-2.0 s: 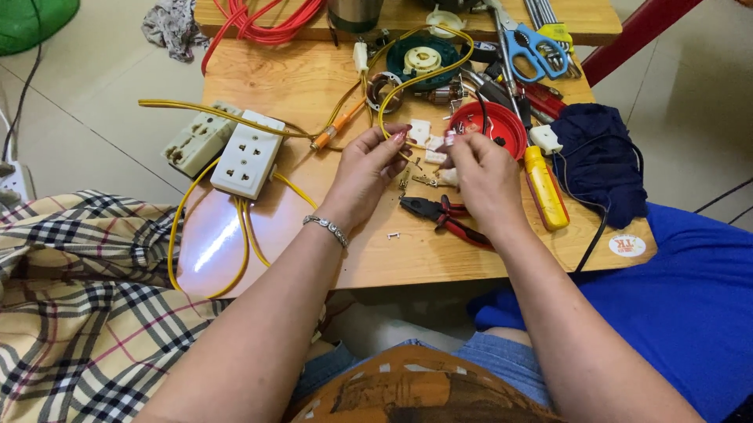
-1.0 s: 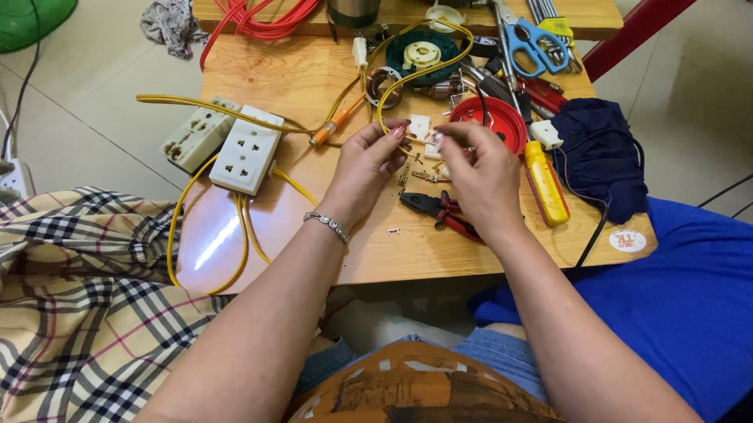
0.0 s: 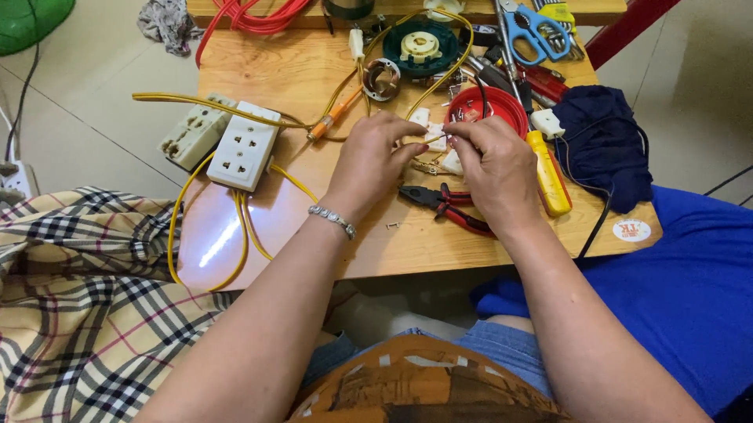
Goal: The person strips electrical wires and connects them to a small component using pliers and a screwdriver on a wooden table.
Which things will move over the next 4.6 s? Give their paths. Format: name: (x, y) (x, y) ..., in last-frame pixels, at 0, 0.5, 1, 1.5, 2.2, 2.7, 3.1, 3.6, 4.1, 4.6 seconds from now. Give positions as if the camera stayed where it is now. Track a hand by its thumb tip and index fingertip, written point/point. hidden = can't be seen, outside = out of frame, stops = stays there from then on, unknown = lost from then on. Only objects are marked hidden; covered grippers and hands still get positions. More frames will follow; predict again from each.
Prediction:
left hand: (423, 148)/(425, 133) (424, 145)/(425, 145) (420, 139)/(423, 146) (424, 136)/(433, 130) (435, 141)/(450, 125) (430, 137)/(441, 126) (430, 135)/(444, 125) (435, 140)/(448, 130) (435, 132)/(445, 123) (439, 134)/(450, 126)
right hand: (453, 139)/(444, 128) (463, 141)/(457, 113) (453, 139)/(448, 130) (460, 135)/(452, 130) (464, 131)/(461, 123) (472, 113)/(469, 105) (465, 115)/(456, 109) (463, 112)/(461, 114) stops

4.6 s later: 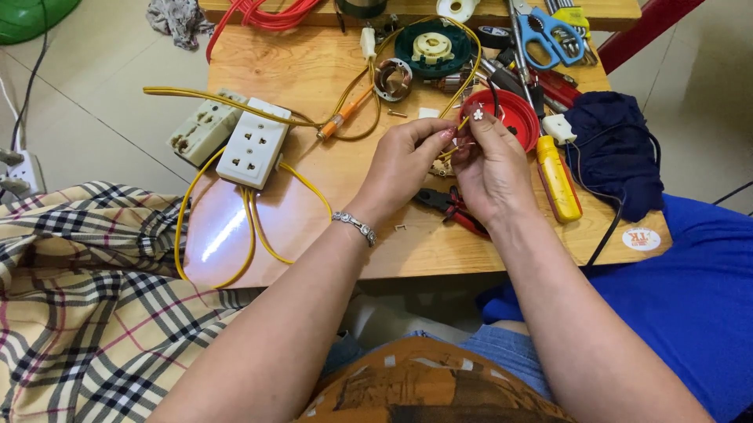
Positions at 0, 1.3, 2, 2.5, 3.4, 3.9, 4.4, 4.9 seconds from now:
yellow electrical cable: (461, 89) (459, 89) (453, 84) (445, 83) (453, 84) stops
left hand: (447, 135)/(458, 127) (444, 137)/(457, 127) (432, 132)/(440, 123) (422, 126)/(429, 119) (450, 147)/(450, 140) (449, 142)/(452, 142) (449, 136)/(454, 125) (453, 135)/(457, 126)
right hand: (473, 108)/(471, 112) (480, 110)/(467, 112) (477, 116)/(474, 123) (456, 151)/(451, 141) (481, 134)/(472, 118) (480, 137)/(470, 128) (483, 131)/(476, 121) (479, 127)/(479, 119)

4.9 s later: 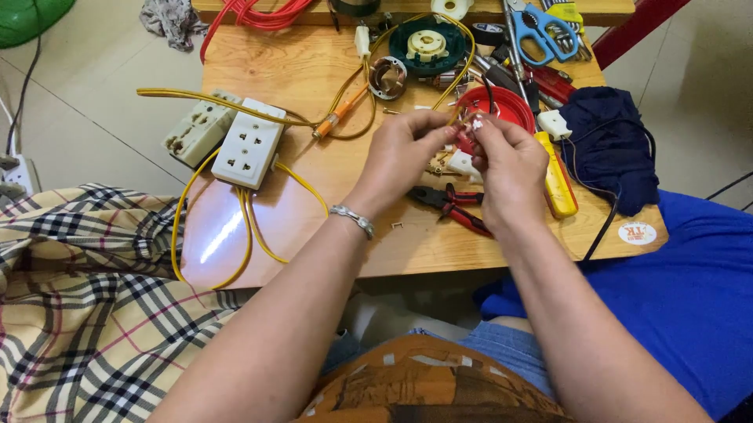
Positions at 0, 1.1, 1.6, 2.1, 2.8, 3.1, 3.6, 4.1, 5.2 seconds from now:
yellow electrical cable: (454, 83) (466, 86) (468, 82) (458, 82) (433, 84) (431, 84) (432, 86) (444, 81) (433, 80)
brass plug pin: hidden hidden hidden hidden (413, 168) (415, 161) (425, 150) hidden (389, 112)
left hand: (451, 133)/(455, 124) (458, 134)/(463, 133) (459, 124)/(463, 121) (450, 121)/(458, 120) (397, 141)/(399, 135) (386, 133)/(389, 126) (397, 136)/(395, 131) (395, 125)/(401, 121) (382, 119)/(384, 113)
right hand: (477, 125)/(477, 117) (481, 114)/(477, 113) (483, 108)/(474, 101) (472, 107)/(472, 111) (427, 162)/(422, 151) (412, 177)/(421, 155) (432, 155)/(435, 140) (442, 146)/(438, 125) (449, 160)/(445, 155)

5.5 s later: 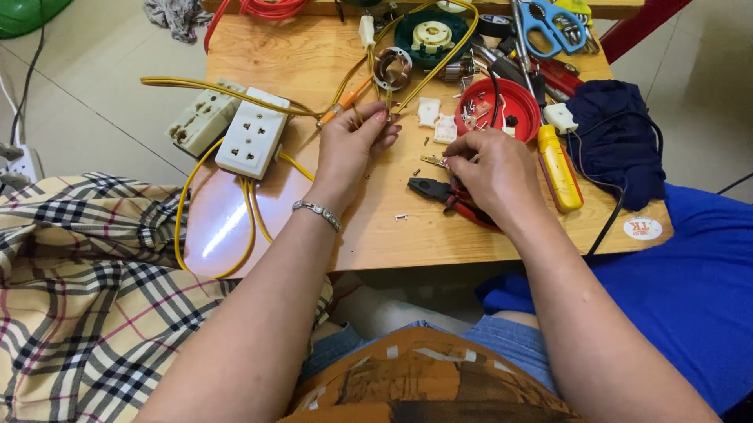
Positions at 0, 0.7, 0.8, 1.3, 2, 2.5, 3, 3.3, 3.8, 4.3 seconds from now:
red and black pliers: (451, 195) (451, 195) (451, 195) (451, 195) (451, 195) (454, 192) (521, 147) (536, 121) (522, 103) (522, 102)
brass plug pin: (388, 103) (388, 106) (388, 106) (392, 106) (393, 106) (393, 107) (394, 106) (398, 107) (417, 126) (419, 131)
white plug casing half: hidden (468, 155) (468, 155) (461, 151) (427, 144) stops
white plug casing half: hidden (490, 168) (489, 167) (479, 162) (460, 154) stops
left hand: (381, 113)/(383, 105) (380, 119)/(384, 103) (381, 120)/(383, 104) (385, 118)/(390, 103) (385, 119)/(391, 105) (383, 119)/(388, 105) (383, 119)/(389, 104) (389, 122)/(397, 109) (406, 141)/(414, 129) (409, 146)/(414, 132)
right hand: (452, 164)/(448, 156) (512, 155)/(513, 150) (509, 158)/(512, 152) (479, 166)/(490, 161) (518, 148)/(520, 139) (459, 217)/(466, 185) (504, 164)/(529, 167) (528, 129)/(555, 144) (515, 117)/(549, 125) (459, 85)/(452, 81)

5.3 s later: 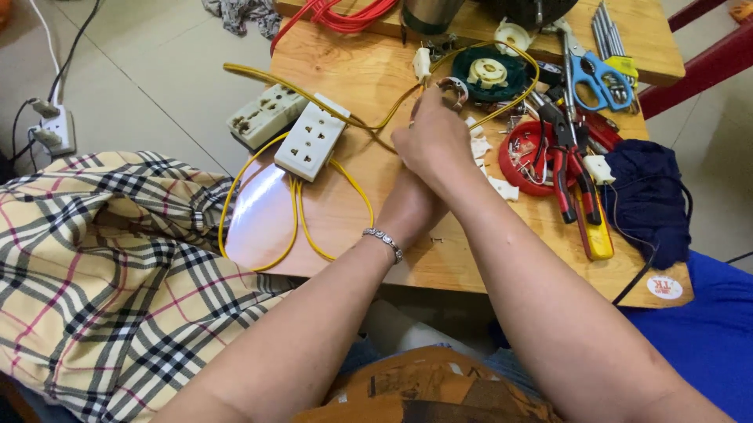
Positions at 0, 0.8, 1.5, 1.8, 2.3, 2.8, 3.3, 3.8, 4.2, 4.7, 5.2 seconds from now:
yellow electrical cable: (504, 109) (473, 103) (482, 104) (485, 104) stops
brass plug pin: hidden (419, 131) (433, 135) (436, 136) (438, 135) (440, 135) stops
left hand: (450, 176)/(450, 171) (412, 135)/(412, 132) (421, 137)/(426, 129) (427, 141)/(434, 134) (432, 144)/(439, 136) (429, 143)/(438, 136) (430, 142)/(436, 135) (431, 143)/(438, 132) (434, 145)/(443, 134) stops
right hand: (402, 132)/(417, 117) (484, 195)/(482, 179) (480, 188)/(476, 175) (486, 188)/(477, 187) (490, 182)/(487, 176) (486, 188)/(485, 179) (486, 186)/(486, 177) (483, 186)/(481, 180) (479, 194)/(474, 203) (486, 189)/(479, 190) (481, 193)/(469, 198)

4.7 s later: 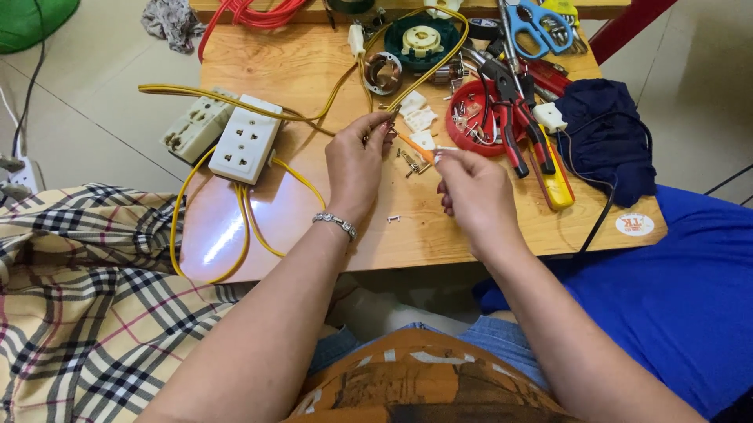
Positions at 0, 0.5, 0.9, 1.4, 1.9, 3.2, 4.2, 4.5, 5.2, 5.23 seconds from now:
orange tester screwdriver: (426, 154) (425, 155) (427, 154) (429, 154) (428, 155) (429, 160) (429, 151) (455, 153) stops
right hand: (437, 162)/(435, 165) (433, 167)/(426, 175) (441, 161)/(433, 150) (438, 173)/(431, 151) (435, 163)/(433, 146) (435, 176)/(428, 155) (440, 166)/(433, 137) (461, 164)/(457, 144) (459, 179)/(467, 149) (456, 175)/(462, 147)

